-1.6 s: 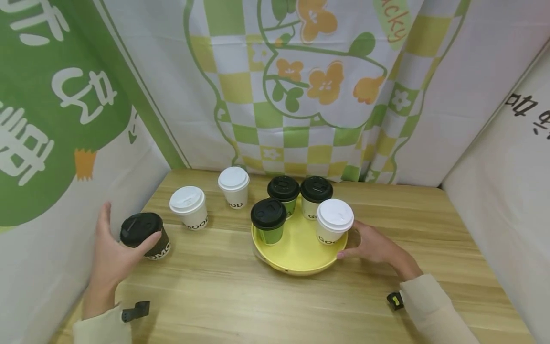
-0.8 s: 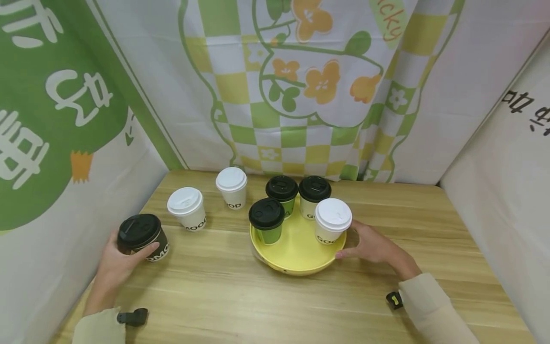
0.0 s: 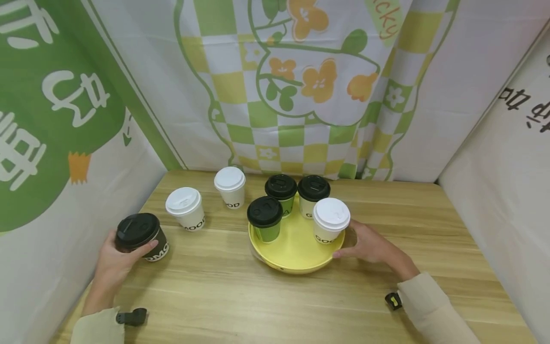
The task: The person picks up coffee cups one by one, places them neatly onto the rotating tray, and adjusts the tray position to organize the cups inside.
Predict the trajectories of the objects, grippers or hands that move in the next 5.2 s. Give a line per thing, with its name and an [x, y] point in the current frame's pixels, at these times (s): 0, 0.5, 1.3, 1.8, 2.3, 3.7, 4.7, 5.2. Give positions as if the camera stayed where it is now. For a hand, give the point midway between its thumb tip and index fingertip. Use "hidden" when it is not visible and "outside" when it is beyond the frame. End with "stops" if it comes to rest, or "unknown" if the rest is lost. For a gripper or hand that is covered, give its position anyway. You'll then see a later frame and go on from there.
black coffee cup with black lid: [143, 236] [145, 236] [152, 237] [173, 232] [191, 228] [246, 213] [270, 223] [274, 224]
left hand: [142, 233] [144, 231] [152, 231] [172, 227] [190, 221] [243, 208] [267, 219] [270, 220]

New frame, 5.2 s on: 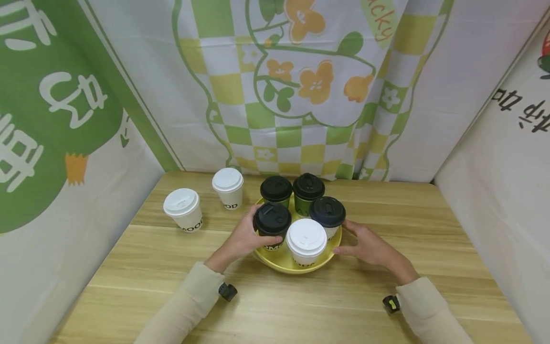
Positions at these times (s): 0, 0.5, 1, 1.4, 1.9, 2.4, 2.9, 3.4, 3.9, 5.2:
black coffee cup with black lid: [272, 225] [275, 225] [277, 223] [279, 222] [287, 220] stops
left hand: [268, 220] [271, 221] [270, 221] [268, 221] [277, 220] [280, 218] [262, 215] [228, 207] [221, 201] [223, 184]

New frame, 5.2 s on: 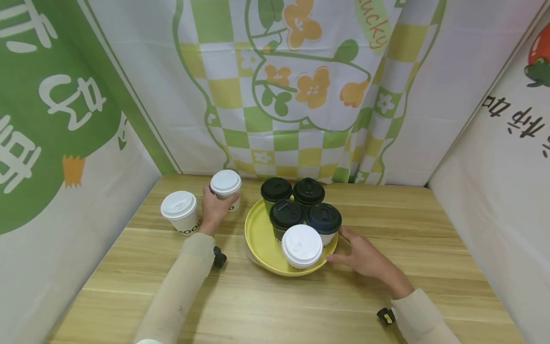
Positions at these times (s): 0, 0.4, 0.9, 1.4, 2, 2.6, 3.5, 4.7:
white coffee cup with white lid: [227, 190] [227, 191] [230, 190] [235, 189] [245, 192] [255, 196] [258, 204] [259, 208]
left hand: [220, 187] [221, 187] [224, 187] [228, 186] [237, 188] [247, 192] [249, 201] [250, 203]
right hand: [320, 237] [325, 238] [327, 229] [321, 232] stops

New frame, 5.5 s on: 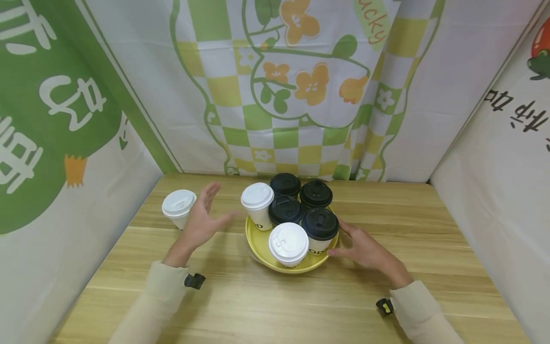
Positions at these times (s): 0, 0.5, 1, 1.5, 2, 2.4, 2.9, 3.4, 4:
white coffee cup with white lid: [179, 208] [179, 208] [179, 208] [182, 211] [182, 211] [182, 212] [180, 213] [184, 212] [195, 209]
left hand: [220, 196] [168, 190] [161, 207] [172, 206] [174, 206] [174, 206] [171, 206] [174, 205] [186, 203]

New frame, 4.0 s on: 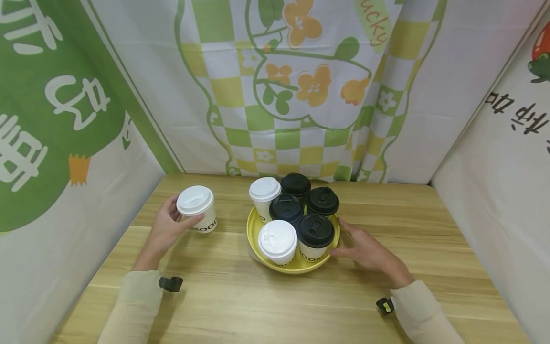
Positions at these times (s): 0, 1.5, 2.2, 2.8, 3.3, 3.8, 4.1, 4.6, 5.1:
white coffee cup with white lid: [198, 208] [241, 209] [250, 211] [253, 211] [253, 212] [254, 213] stops
left hand: [188, 203] [231, 204] [239, 206] [242, 206] [242, 206] [244, 208] stops

